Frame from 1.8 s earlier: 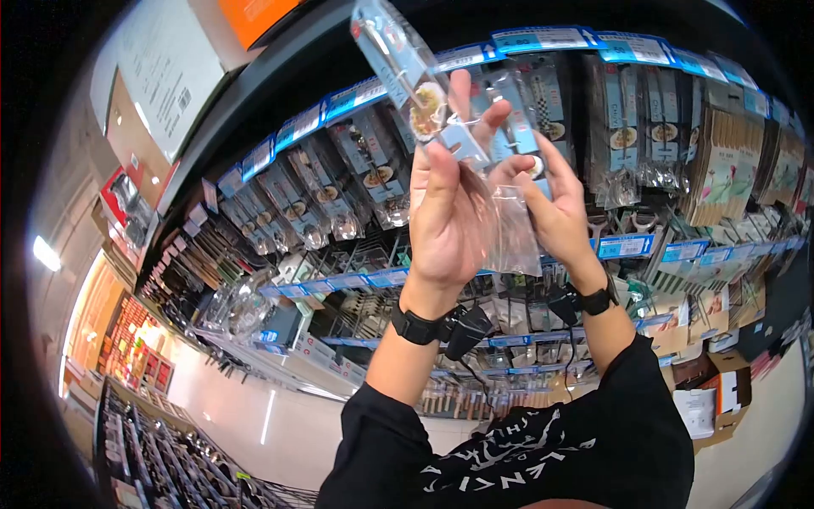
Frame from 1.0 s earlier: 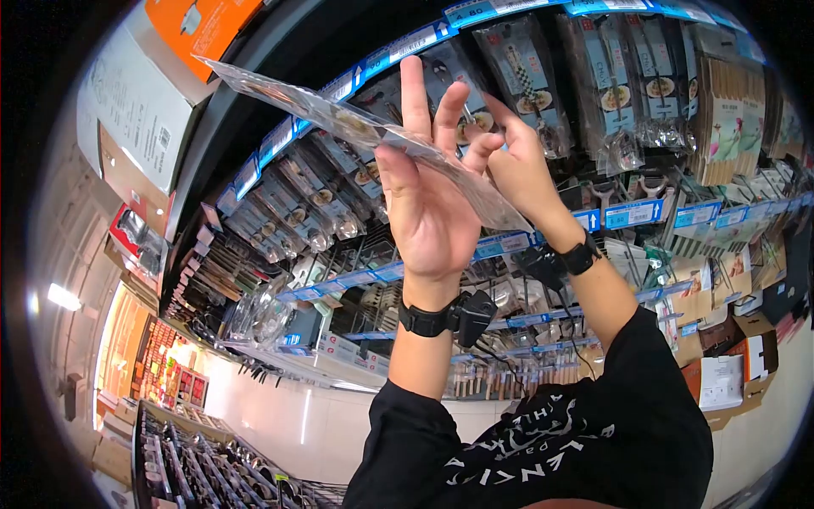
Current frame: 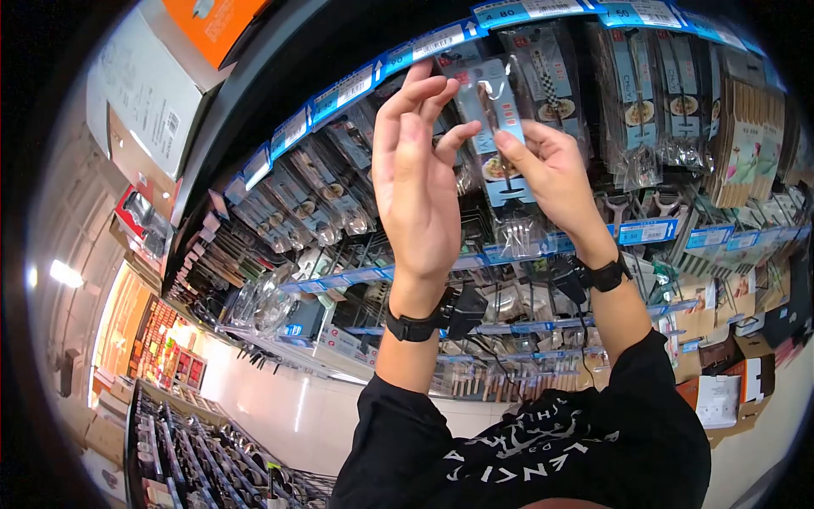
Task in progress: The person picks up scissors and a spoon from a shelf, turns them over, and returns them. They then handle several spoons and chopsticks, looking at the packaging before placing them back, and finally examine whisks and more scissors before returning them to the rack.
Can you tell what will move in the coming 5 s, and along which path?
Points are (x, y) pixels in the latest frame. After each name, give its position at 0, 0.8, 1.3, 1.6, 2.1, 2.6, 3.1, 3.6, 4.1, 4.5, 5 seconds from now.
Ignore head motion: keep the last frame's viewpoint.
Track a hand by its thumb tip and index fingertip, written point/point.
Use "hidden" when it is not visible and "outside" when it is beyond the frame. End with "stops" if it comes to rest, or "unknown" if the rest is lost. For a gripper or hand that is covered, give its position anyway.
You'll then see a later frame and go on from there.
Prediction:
spoon in blue and clear packet: (500, 155) (483, 149) (487, 140) (460, 133) hidden hidden hidden hidden hidden hidden hidden
whisk on cream and brown card: hidden hidden hidden hidden hidden (391, 508) (391, 508) (391, 508) (391, 508) outside outside
left hand: (401, 124)/(428, 74) (398, 148)/(449, 92) (496, 160)/(480, 123) (494, 315)/(499, 286) (416, 450)/(406, 444) outside outside outside outside outside outside
right hand: (502, 134)/(488, 134) (472, 114)/(463, 111) (480, 106)/(483, 102) (528, 140)/(534, 109) (425, 392)/(419, 385) (367, 456)/(362, 454) (348, 508)/outside outside outside outside outside

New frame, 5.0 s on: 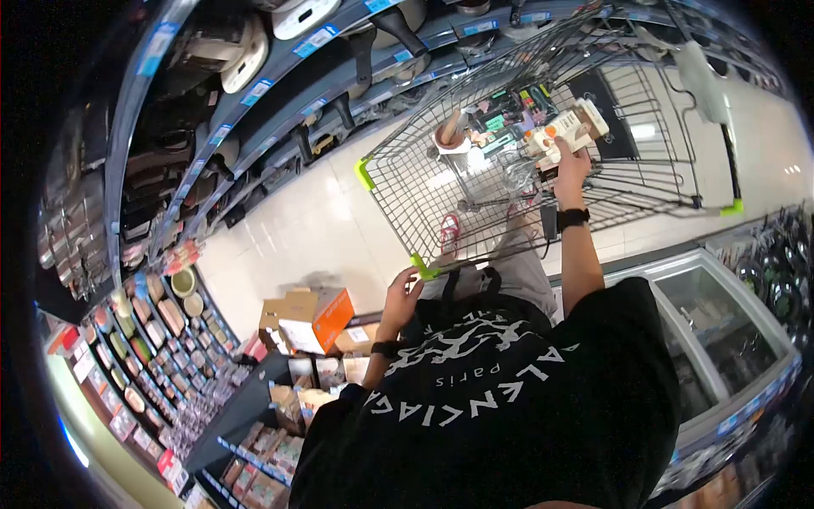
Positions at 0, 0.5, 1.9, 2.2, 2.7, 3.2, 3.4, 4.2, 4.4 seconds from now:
whisk on cream and brown card: (563, 136) (467, 349) (698, 413) (721, 393) (757, 390) (771, 386) (782, 376) hidden hidden
whisk on cream and brown card: (555, 135) (437, 335) (705, 412) (743, 378) (785, 344) (795, 345) (804, 339) hidden hidden
left hand: (423, 283)/(418, 269) (414, 350)/(433, 341) (697, 413)/(698, 402) (736, 371)/(737, 365) (782, 346)/(780, 339) (794, 344)/(794, 347) (801, 340)/(802, 344) unknown
right hand: (559, 139)/(565, 132) (444, 374)/(480, 336) (693, 421)/(709, 415) (720, 405)/(734, 396) (761, 402)/(762, 398) (776, 396)/(784, 377) (786, 383)/(795, 366) unknown

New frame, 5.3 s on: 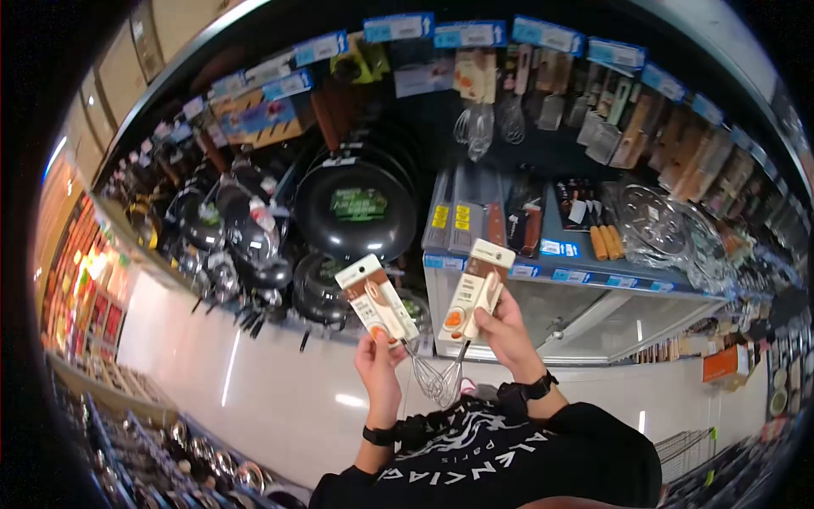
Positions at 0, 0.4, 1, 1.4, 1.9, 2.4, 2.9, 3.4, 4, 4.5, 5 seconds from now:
whisk on cream and brown card: (473, 305) (496, 329) (565, 188) (538, 130) (489, 86) (475, 86) (475, 89) (468, 75) hidden hidden hidden
whisk on cream and brown card: (385, 316) (410, 309) (469, 163) (430, 80) (413, 60) (413, 62) (414, 70) (512, 105) (485, 106) (473, 98) (475, 93)
left hand: (379, 334)/(385, 331) (397, 333)/(404, 332) (453, 177)/(459, 183) (432, 88)/(441, 74) (421, 54)/(431, 41) (410, 58)/(423, 46) (416, 66)/(424, 53) (487, 111)/(486, 114) (462, 64)/(459, 42) (460, 66)/(462, 46) (454, 131)/(461, 117)
right hand: (475, 311)/(479, 281) (499, 334)/(510, 303) (582, 187)/(574, 158) (538, 131)/(544, 124) (489, 89)/(496, 80) (472, 87)/(481, 77) (479, 82)/(488, 79) (525, 99)/(519, 94) (496, 95)/(491, 89) (481, 75)/(477, 75) (506, 96)/(512, 89)

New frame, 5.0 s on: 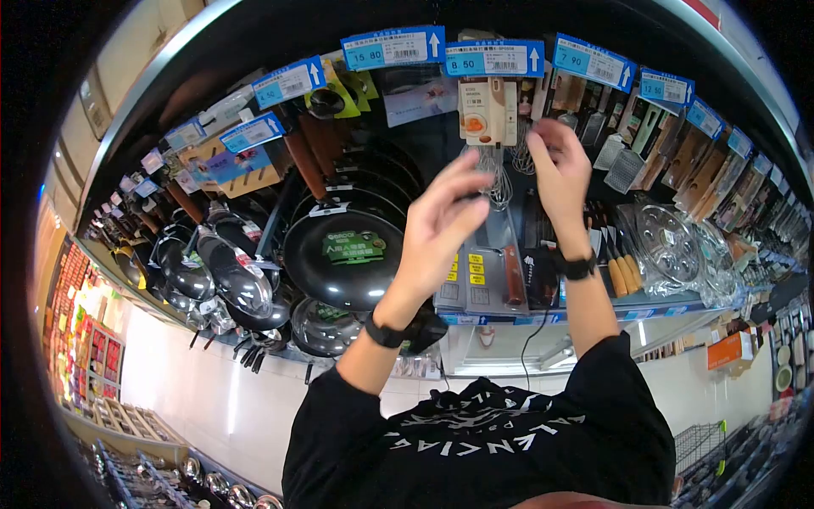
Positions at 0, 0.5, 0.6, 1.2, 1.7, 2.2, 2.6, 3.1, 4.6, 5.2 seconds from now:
scissors in black and green pack: hidden hidden hidden hidden hidden hidden hidden hidden (719, 470) (770, 333)
scissors in black and green pack: hidden hidden hidden hidden hidden hidden hidden hidden (717, 474) (771, 345)
left hand: (485, 206)/(490, 180) (458, 353)/(453, 349) (482, 370)/(476, 368) (616, 425)/(621, 417) (673, 438)/(677, 433) (707, 409)/(711, 405) (723, 387)/(725, 383) (727, 433)/(727, 435) (716, 450)/(715, 448) (770, 342)/(769, 344)
right hand: (533, 136)/(538, 125) (594, 347)/(601, 338) (602, 351)/(609, 341) (684, 437)/(689, 434) (656, 490)/(653, 495) (662, 495)/(657, 497) (677, 479)/(674, 484) (690, 486)/(684, 491) (717, 482)/(714, 483) (768, 351)/(770, 361)

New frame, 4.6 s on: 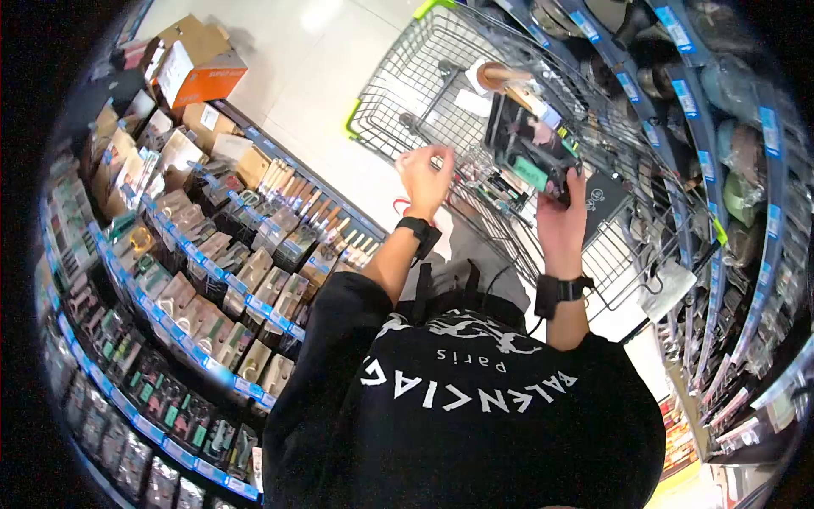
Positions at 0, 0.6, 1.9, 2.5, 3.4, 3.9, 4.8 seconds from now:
scissors in black and green pack: (519, 140) (201, 374) (191, 417) (190, 415) (173, 372) (179, 359) (162, 345)
scissors in black and green pack: (539, 153) (207, 368) (156, 372) (161, 387) (154, 337) (165, 353) (155, 341)
left hand: (453, 153)/(446, 158) (214, 377)/(211, 368) (196, 420)/(196, 417) (194, 416)/(194, 416) (176, 367)/(178, 376) (177, 363)/(176, 351) (150, 332)/(171, 346)
right hand: (574, 174)/(573, 166) (240, 389)/(218, 355) (147, 365)/(147, 361) (153, 379)/(156, 377) (153, 335)/(150, 325) (160, 353)/(154, 342) (154, 315)/(155, 342)

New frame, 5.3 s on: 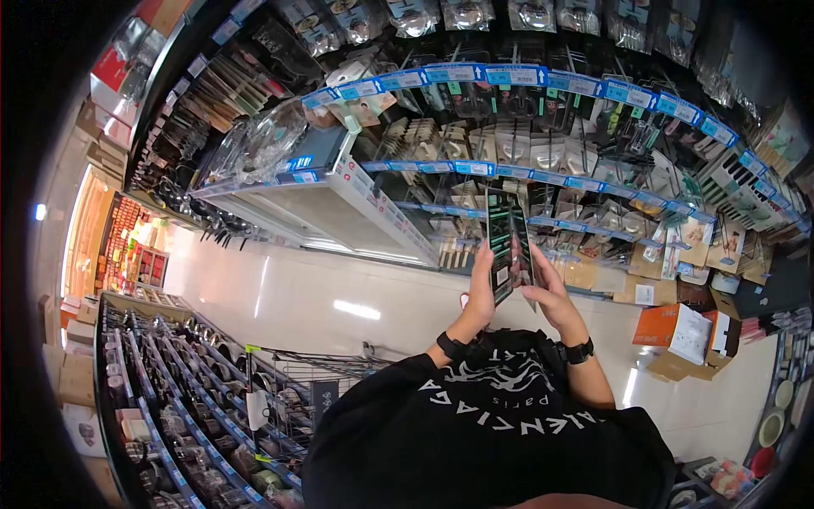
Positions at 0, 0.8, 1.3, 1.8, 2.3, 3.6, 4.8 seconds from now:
scissors in black and green pack: (500, 246) (482, 242) (496, 255) (501, 263) (504, 272) (505, 274) (505, 283)
scissors in black and green pack: (523, 244) (573, 230) (586, 245) (590, 254) (589, 265) (590, 268) (589, 275)
left hand: (486, 250)/(508, 239) (437, 243)/(502, 227) (450, 256)/(509, 245) (452, 265)/(512, 252) (461, 268)/(522, 260) (462, 276)/(527, 262) (465, 284)/(530, 273)
right hand: (523, 291)/(525, 241) (623, 267)/(559, 228) (632, 284)/(570, 241) (635, 294)/(577, 252) (632, 306)/(582, 260) (634, 310)/(584, 265) (635, 316)/(581, 272)

